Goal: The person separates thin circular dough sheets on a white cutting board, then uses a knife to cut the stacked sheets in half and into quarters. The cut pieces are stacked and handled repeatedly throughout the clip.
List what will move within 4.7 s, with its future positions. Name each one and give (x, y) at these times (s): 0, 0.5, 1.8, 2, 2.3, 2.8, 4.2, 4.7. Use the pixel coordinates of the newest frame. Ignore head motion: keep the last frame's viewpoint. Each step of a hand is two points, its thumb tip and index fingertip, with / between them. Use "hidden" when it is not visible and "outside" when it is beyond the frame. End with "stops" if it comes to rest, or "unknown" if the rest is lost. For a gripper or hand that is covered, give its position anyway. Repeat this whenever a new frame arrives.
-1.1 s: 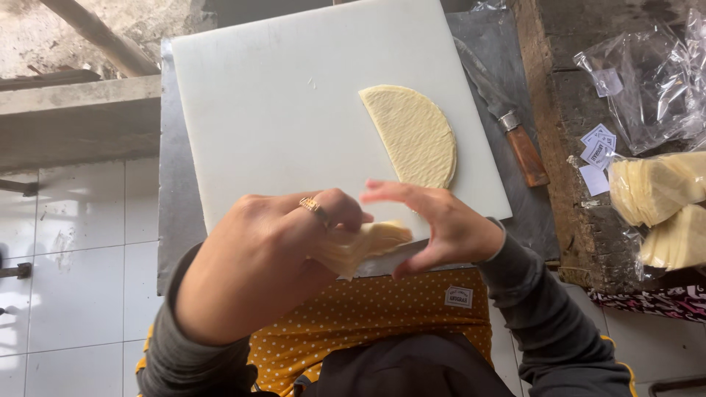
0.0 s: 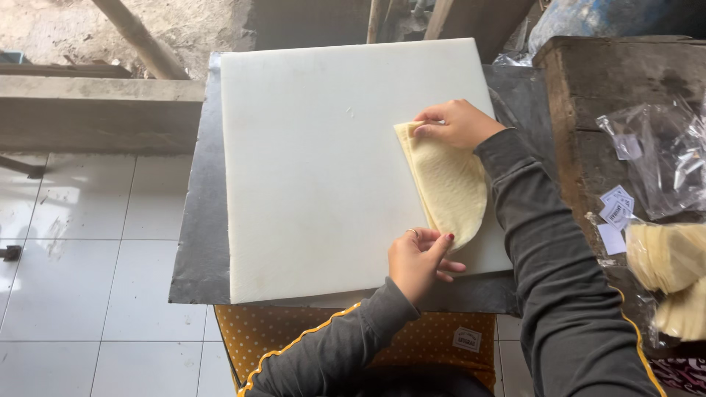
half-round stack of dough sheets: (425, 187) (425, 187) (451, 201) (482, 198) (414, 205) (367, 174) (377, 173) (377, 173)
knife with wooden handle: (507, 112) (507, 112) (507, 112) (507, 112) (507, 112) (507, 112) (433, 198) (421, 204)
left hand: (449, 234)/(443, 240) (448, 238)/(441, 247) (453, 217)/(395, 169) (452, 222)/(427, 182) (364, 217)/(348, 163) (324, 168)/(299, 124) (341, 150)/(326, 132) (349, 153)/(335, 133)
right hand: (416, 131)/(413, 125) (414, 130)/(413, 123) (441, 164)/(442, 142) (493, 191)/(500, 153) (452, 168)/(457, 136) (412, 162)/(437, 123) (453, 234)/(459, 215) (433, 237)/(445, 225)

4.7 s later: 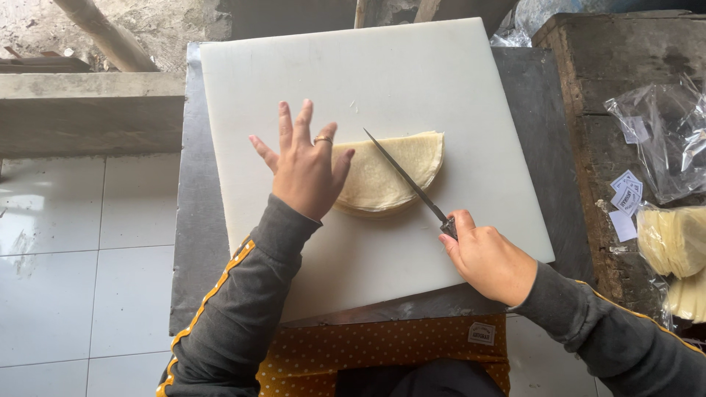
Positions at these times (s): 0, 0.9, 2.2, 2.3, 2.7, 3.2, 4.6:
half-round stack of dough sheets: (383, 172) (376, 165) (377, 159) (373, 157) (376, 160) (370, 178) (398, 196)
knife with wooden handle: (432, 206) (434, 205) (411, 194) (409, 189) (427, 213) (536, 299) (405, 248)
left hand: (350, 154)/(332, 131) (397, 198)/(400, 188) (395, 180)/(368, 139) (393, 177)/(366, 138) (394, 172)/(364, 132) (277, 124)/(259, 102) (371, 216)/(367, 197)
right hand: (444, 239)/(454, 225) (445, 237)/(460, 225) (425, 224)/(442, 212) (422, 221)/(440, 204) (437, 234)/(456, 220) (555, 330)/(544, 313) (419, 281)/(431, 267)

